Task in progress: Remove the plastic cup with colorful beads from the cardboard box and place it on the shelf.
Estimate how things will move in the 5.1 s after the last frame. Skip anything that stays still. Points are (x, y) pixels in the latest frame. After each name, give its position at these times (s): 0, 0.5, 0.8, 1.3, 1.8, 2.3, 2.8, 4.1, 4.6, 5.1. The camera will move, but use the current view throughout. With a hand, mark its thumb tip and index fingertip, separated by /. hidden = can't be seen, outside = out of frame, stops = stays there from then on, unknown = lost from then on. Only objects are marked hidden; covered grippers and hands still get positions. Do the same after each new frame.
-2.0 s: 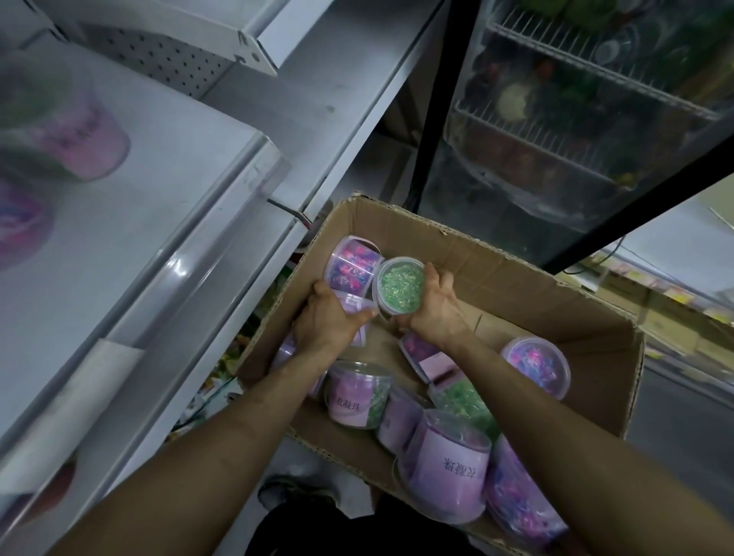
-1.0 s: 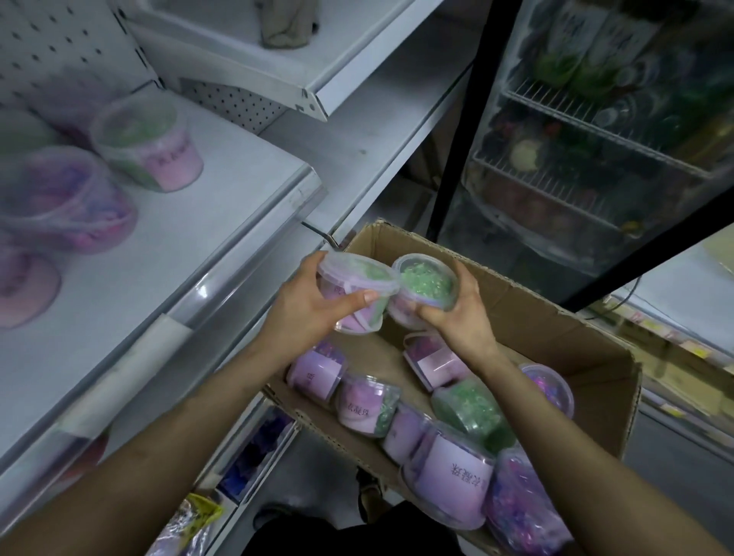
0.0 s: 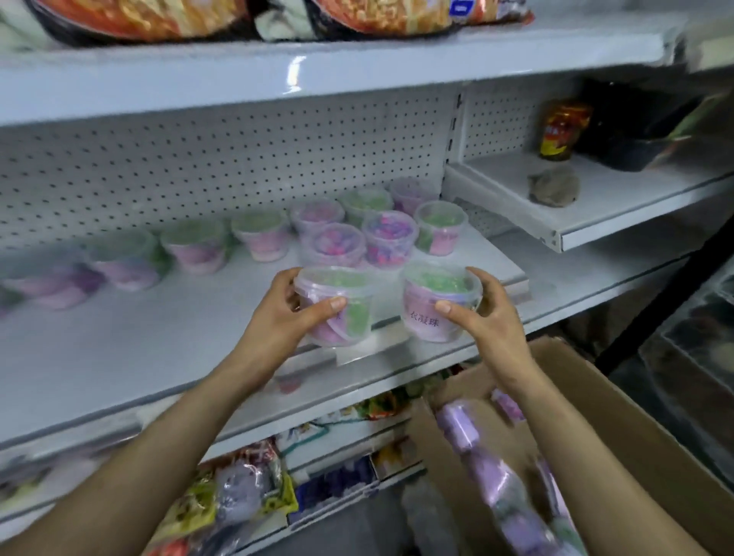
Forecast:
clear cup of green beads: (335, 305) (167, 358) (161, 326) (186, 313) (190, 308) (198, 300) (189, 285) (201, 286) (204, 274) (208, 273)
clear cup of green beads: (439, 302) (309, 320) (283, 301) (295, 289) (297, 290) (296, 286) (292, 268) (286, 263) (295, 262) (294, 262)
left hand: (340, 302)/(321, 275) (171, 348)/(149, 326) (173, 318)/(135, 303) (206, 309)/(159, 295) (210, 315)/(163, 285) (214, 304)/(170, 276) (208, 290)/(170, 265) (200, 304)/(175, 268) (209, 289)/(184, 263) (205, 283)/(183, 259)
right hand: (437, 304)/(460, 270) (288, 329)/(312, 296) (255, 313)/(286, 272) (287, 309)/(303, 264) (276, 314)/(320, 272) (275, 302)/(312, 264) (277, 280)/(306, 246) (272, 269)/(284, 246) (294, 272)/(297, 259) (296, 274)/(295, 262)

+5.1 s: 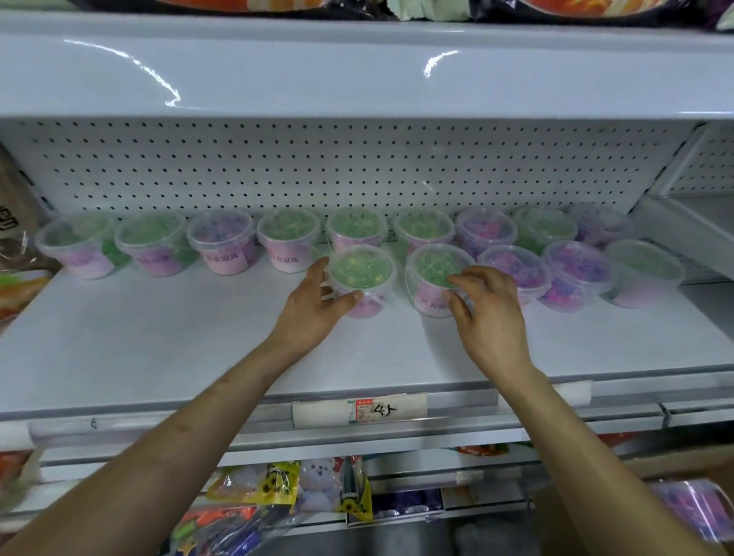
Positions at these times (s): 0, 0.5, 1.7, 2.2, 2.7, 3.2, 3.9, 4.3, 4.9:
clear cup of pink and blue beads: (694, 509) (694, 509) (694, 509) (694, 509) (694, 509) (707, 518) (703, 525) (697, 519) (694, 519)
left hand: (361, 292)/(337, 258) (370, 293)/(333, 249) outside outside (698, 550)/(705, 498) (709, 537)/(732, 498) outside/(722, 500) outside/(707, 483) outside/(686, 491)
right hand: (454, 299)/(454, 284) (467, 307)/(466, 289) outside outside outside outside outside outside outside

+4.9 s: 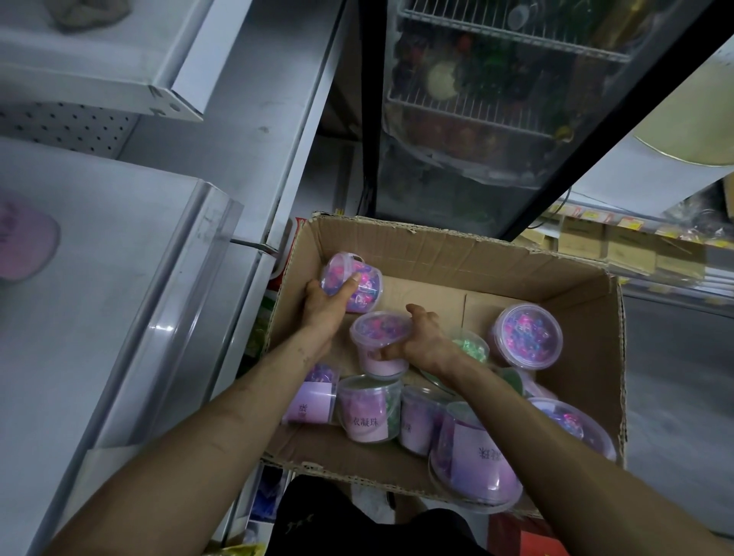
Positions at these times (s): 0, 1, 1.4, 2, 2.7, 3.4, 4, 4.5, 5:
clear cup of pink and blue beads: (352, 283) (362, 286) (333, 315) (80, 504) outside hidden hidden outside outside
clear cup of pink and blue beads: (382, 343) (440, 331) (431, 333) (268, 429) outside outside outside outside outside
left hand: (356, 276)/(329, 282) (377, 290)/(324, 260) (367, 332)/(293, 277) outside unknown
right hand: (373, 355)/(409, 305) (440, 350)/(460, 301) (442, 355)/(443, 293) (267, 522)/(255, 376) unknown

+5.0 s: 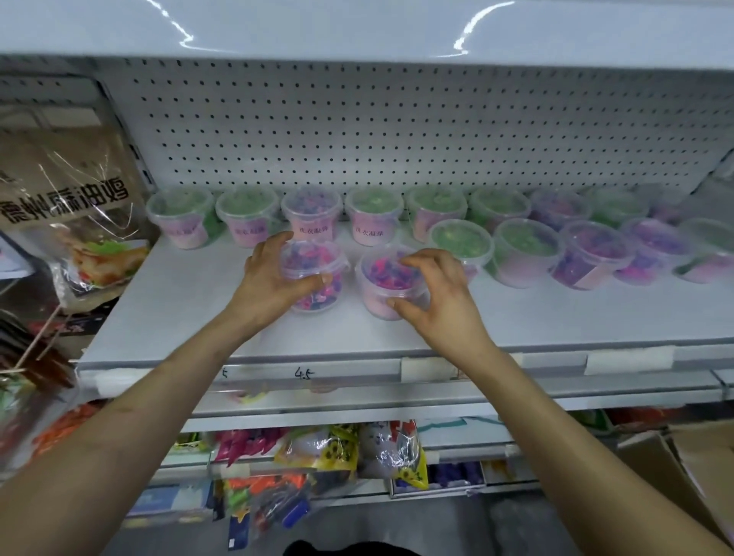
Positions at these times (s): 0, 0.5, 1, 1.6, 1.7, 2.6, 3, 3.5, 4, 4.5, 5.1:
clear cup of pink and blue beads: (313, 274) (312, 271) (312, 266) (312, 263) (312, 262) (314, 258) (315, 256) stops
clear cup of pink and blue beads: (390, 281) (386, 268) (386, 264) (388, 262) (388, 261) (383, 254) (383, 252) (382, 251) (389, 253) stops
left hand: (327, 278)/(292, 233) (327, 277)/(294, 230) (328, 282)/(302, 238) (293, 279)/(292, 246) (295, 276)/(290, 245) (298, 274)/(298, 251) (302, 273)/(299, 249) (302, 271)/(300, 248) (304, 270)/(303, 238) (354, 277)/(352, 244) (576, 362)/(586, 309)
right hand: (393, 303)/(405, 266) (392, 289)/(401, 259) (390, 284)/(397, 255) (392, 282)/(398, 254) (392, 282)/(397, 254) (393, 272)/(391, 254) (391, 269)/(390, 252) (392, 267)/(390, 250) (414, 275)/(410, 257) (423, 301)/(441, 271) (630, 376)/(666, 336)

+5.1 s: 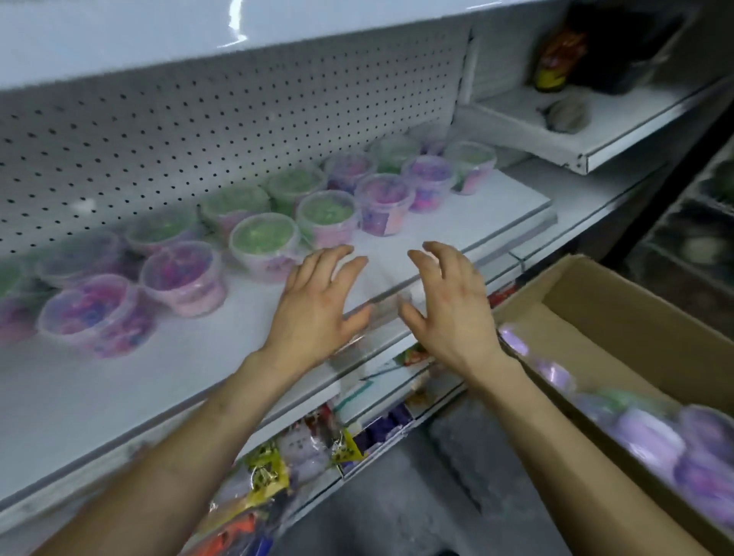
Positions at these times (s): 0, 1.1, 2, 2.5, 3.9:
clear bead cup with purple label: (648, 441) (648, 441) (648, 441) (631, 425) (608, 398)
clear cup of multicolored beads: (706, 484) (706, 484) (717, 468) (705, 465) (696, 452)
left hand: (367, 310)/(358, 262) (591, 368)/(610, 324) (596, 422)/(689, 434) (585, 419)/(663, 414) (577, 409)/(637, 381)
right hand: (405, 302)/(418, 258) (659, 414)/(700, 391) (717, 479)/outside (691, 463)/(726, 437) (671, 456)/(730, 428)

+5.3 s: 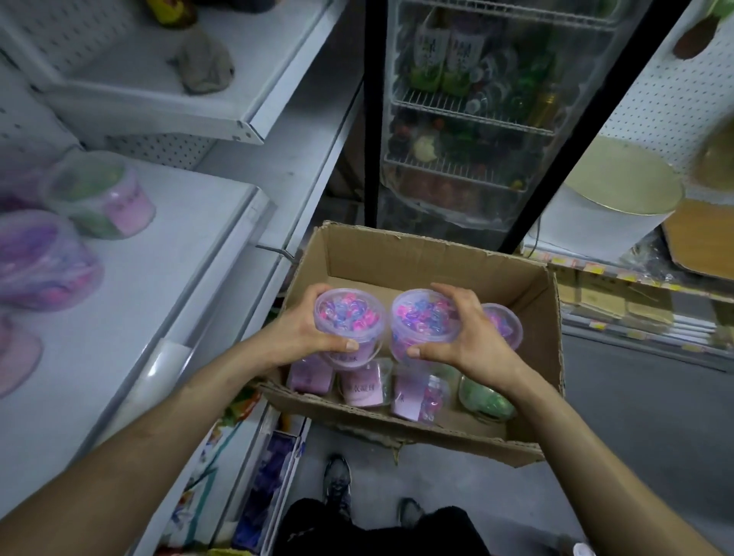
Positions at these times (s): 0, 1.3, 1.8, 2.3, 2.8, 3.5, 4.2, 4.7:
clear bead cup with purple label: (349, 327) outside hidden hidden hidden hidden hidden hidden
clear cup of multicolored beads: (424, 326) outside hidden hidden hidden hidden hidden hidden
left hand: (357, 350)/(339, 293) outside unknown
right hand: (411, 352)/(432, 286) outside unknown

